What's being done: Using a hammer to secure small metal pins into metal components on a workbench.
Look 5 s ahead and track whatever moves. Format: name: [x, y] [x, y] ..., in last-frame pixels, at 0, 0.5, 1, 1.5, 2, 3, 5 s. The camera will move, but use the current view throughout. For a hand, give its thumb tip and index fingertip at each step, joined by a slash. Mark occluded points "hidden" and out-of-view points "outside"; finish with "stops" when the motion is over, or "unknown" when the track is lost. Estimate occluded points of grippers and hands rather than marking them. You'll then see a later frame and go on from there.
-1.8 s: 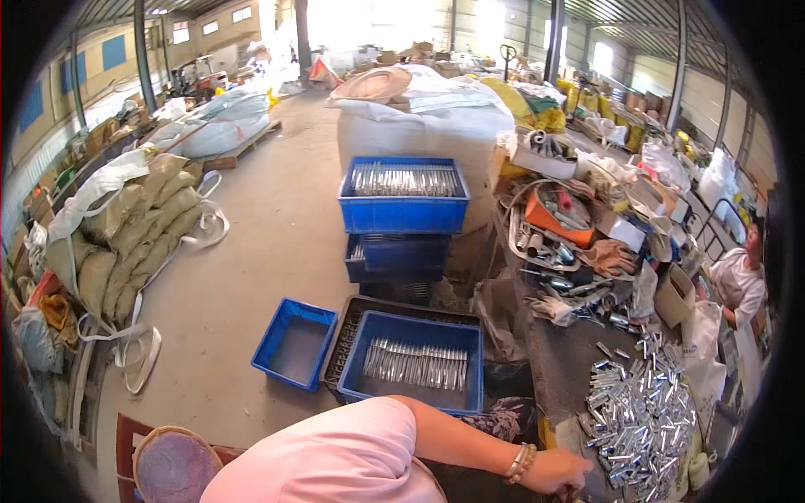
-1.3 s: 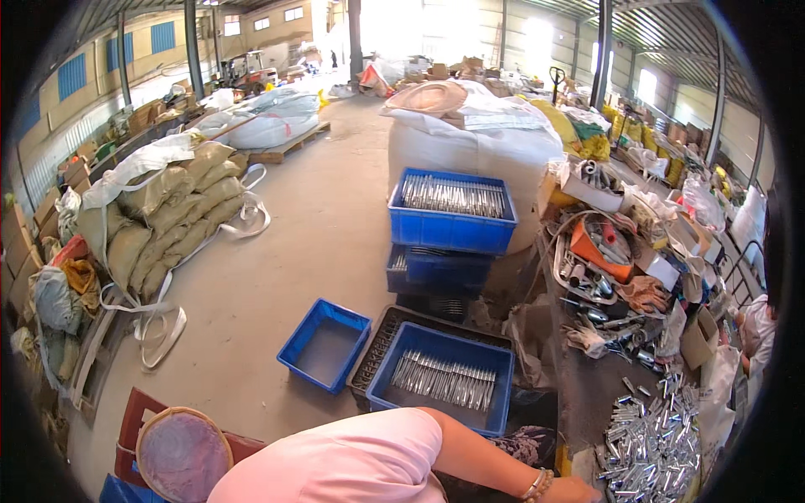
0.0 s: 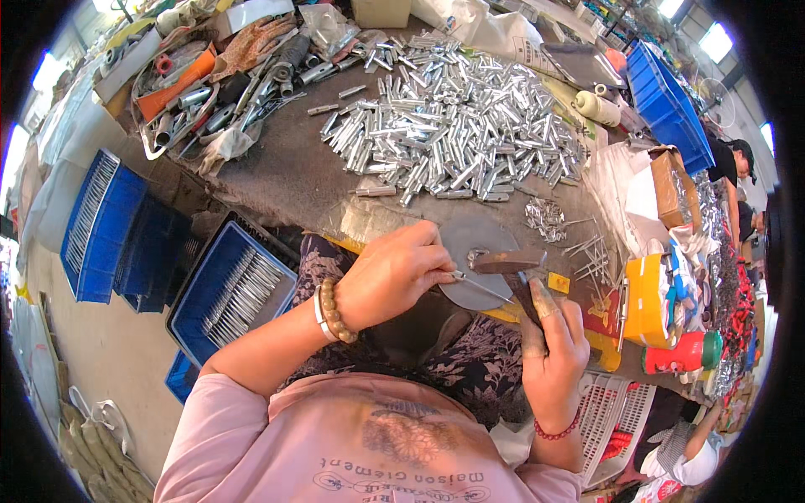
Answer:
hammer with dark handle: [519, 287] [533, 274] [531, 254] stops
silver metal component with thin rod: [463, 278] [459, 277] [450, 275] [442, 273] [457, 279] stops
left hand: [444, 281]/[446, 267] [436, 283]/[441, 271] [435, 277]/[432, 268] [425, 277]/[426, 266] [438, 286]/[443, 272] [436, 281]/[443, 263] [435, 282]/[447, 266]
right hand: [530, 322]/[532, 281] [541, 306]/[546, 265] [469, 282]/[467, 268] [542, 264]/[549, 261] [552, 268]/[558, 267] [489, 298]/[493, 292] [556, 260]/[561, 250]

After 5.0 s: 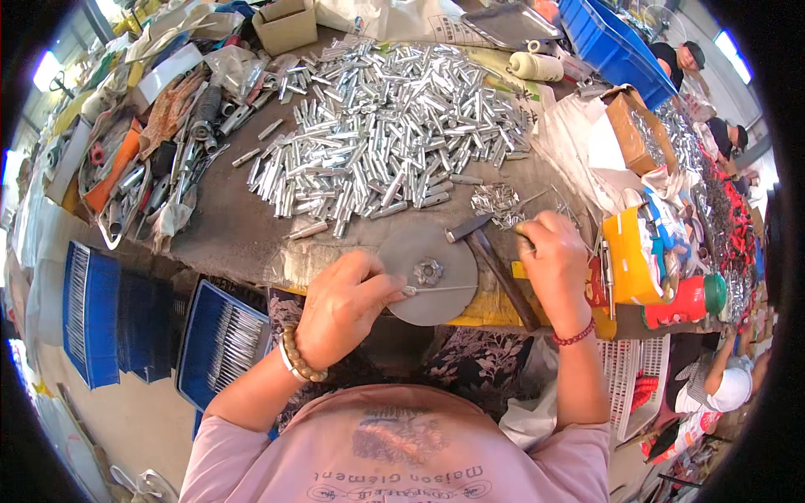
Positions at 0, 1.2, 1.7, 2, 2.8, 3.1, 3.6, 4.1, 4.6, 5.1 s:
hammer with dark handle: [494, 264] [494, 264] [494, 264] [494, 264] [494, 264] [495, 252] [445, 297] [460, 276] [459, 264] [459, 264]
silver metal component with thin rod: [416, 290] [417, 289] [416, 289] [415, 289] [419, 285] [419, 285] [414, 286] [419, 287] [412, 301] [403, 304]
left hand: [395, 298]/[400, 282] [404, 299]/[404, 282] [402, 299]/[403, 282] [402, 299]/[403, 284] [399, 292]/[402, 278] [399, 294]/[400, 278] [400, 293]/[404, 278] [399, 295]/[399, 281] [396, 309]/[407, 281] [402, 324]/[380, 272]
right hand: [524, 240]/[526, 229] [433, 283]/[426, 252] [435, 284]/[418, 252] [430, 284]/[415, 252] [445, 298]/[431, 252] [507, 276]/[505, 240] [485, 324]/[453, 296] [480, 301]/[465, 266] [435, 349]/[438, 335] [413, 365]/[408, 353]

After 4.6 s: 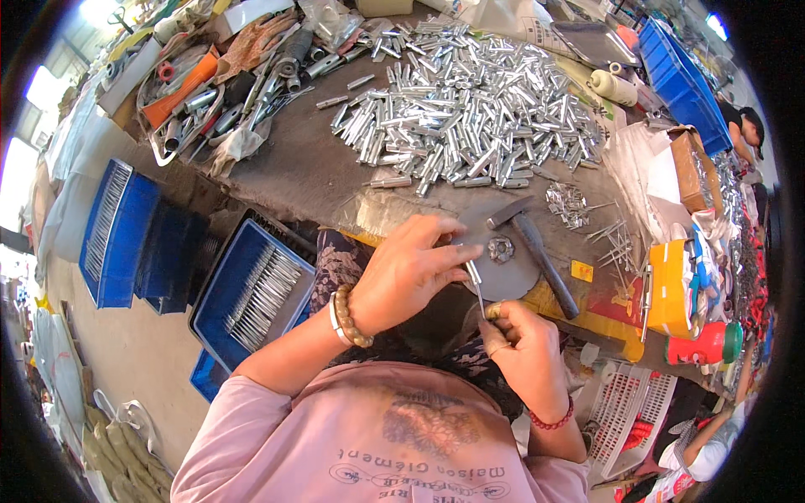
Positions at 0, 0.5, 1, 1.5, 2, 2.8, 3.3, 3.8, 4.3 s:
silver metal component with thin rod: [474, 277] [463, 278] [272, 265] [263, 298] hidden hidden hidden hidden hidden
thin metal rod: hidden hidden hidden hidden hidden hidden [564, 258] [495, 267] [492, 269]
left hand: [457, 281]/[478, 254] [459, 297]/[446, 243] [279, 272]/[265, 260] [264, 284]/[250, 282] [299, 196]/[292, 190] [446, 259]/[445, 247] [464, 266]/[466, 252] stops
right hand: [483, 331]/[489, 317] [458, 342]/[454, 330] [453, 325]/[456, 292] [451, 324]/[455, 291] [431, 339]/[424, 313] [597, 244]/[598, 235] [571, 268]/[573, 258] [514, 284]/[513, 277] [509, 276]/[509, 273]

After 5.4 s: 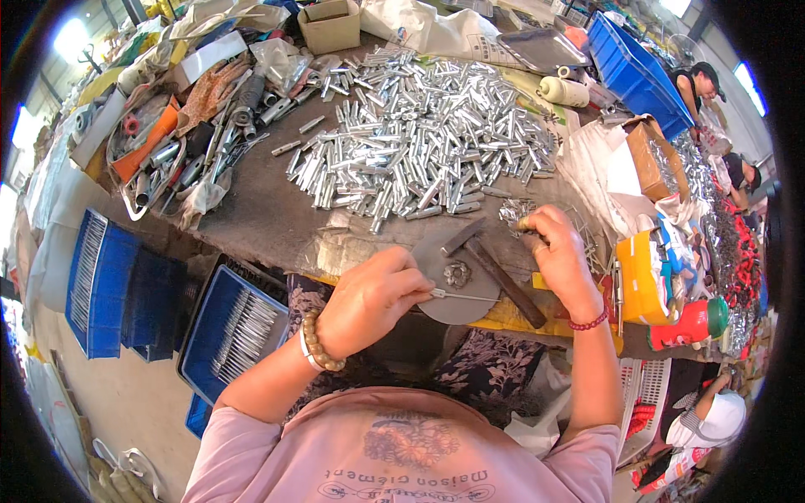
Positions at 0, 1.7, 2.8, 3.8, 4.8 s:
hammer with dark handle: [494, 270] [494, 270] [497, 289] [492, 264] [492, 264]
silver cylindrical metal component: [435, 293] hidden [439, 288] [439, 296] [247, 312]
thin metal rod: [470, 298] hidden [472, 295] [450, 328] [259, 326]
left hand: [421, 299]/[424, 288] [414, 292]/[415, 285] [426, 294]/[426, 283] [421, 298]/[428, 275] [256, 323]/[240, 309]
right hand: [529, 243]/[524, 232] [440, 293]/[433, 250] [517, 319]/[512, 284] [458, 353]/[460, 337] [407, 344]/[403, 313]

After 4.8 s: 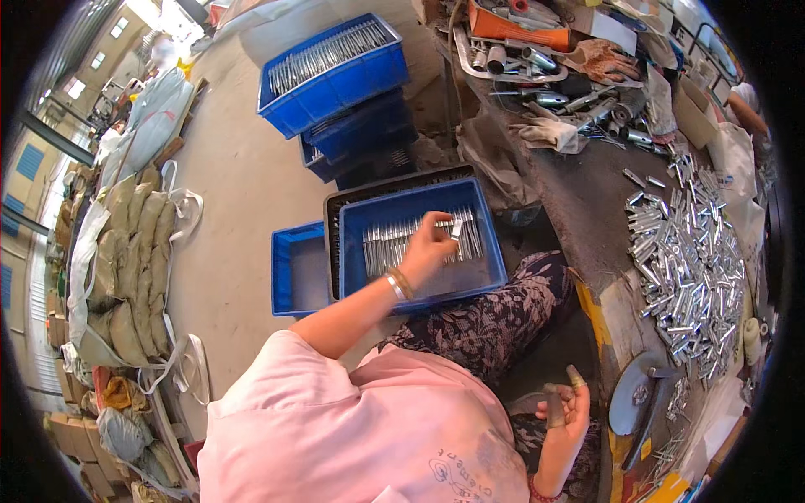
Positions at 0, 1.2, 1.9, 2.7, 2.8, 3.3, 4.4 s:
silver cylindrical metal component: hidden [629, 254] [637, 295] [615, 379] [618, 382] [615, 382] hidden
thin metal rod: hidden hidden [649, 465] [615, 405] [616, 404] [619, 401] hidden
left hand: [455, 247]/[450, 221] [620, 264]/[634, 249] [625, 307]/[639, 290] [606, 378]/[617, 368] stops
right hand: [555, 394]/[571, 370] [541, 409]/[555, 388] [640, 474]/[658, 466] [610, 428]/[620, 424] [612, 426]/[621, 420] [614, 423]/[623, 415] [657, 424]/[663, 422]

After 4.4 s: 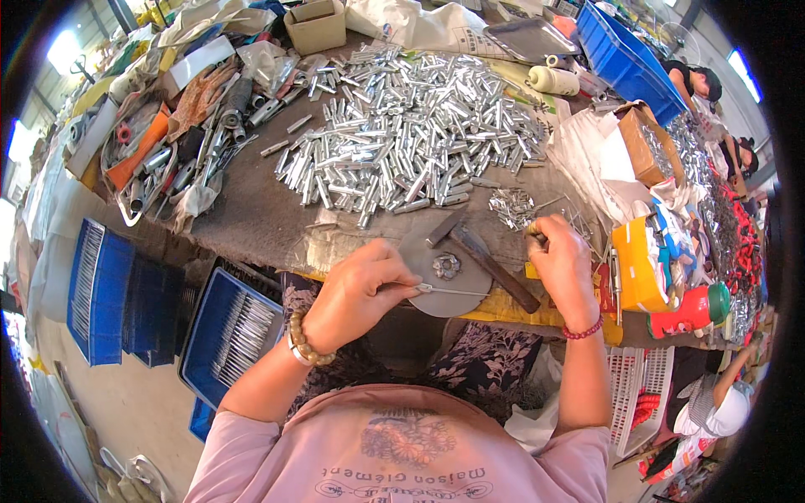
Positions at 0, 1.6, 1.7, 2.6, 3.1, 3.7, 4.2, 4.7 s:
hammer with dark handle: [484, 259] [484, 259] [484, 259] [484, 272] [487, 290] [461, 264] [479, 272] [479, 272]
silver cylindrical metal component: hidden [428, 286] [429, 286] [427, 284] [425, 285] [423, 288] [418, 289] [333, 278]
thin metal rod: hidden [444, 289] [444, 289] [464, 293] [461, 292] [449, 294] [429, 329] [351, 327]
right hand: [533, 240]/[536, 232] [449, 289]/[450, 280] [449, 289]/[450, 281] [507, 298]/[499, 260] [502, 319]/[494, 287] [481, 308]/[475, 285] [426, 356]/[427, 342] [407, 351]/[406, 315]

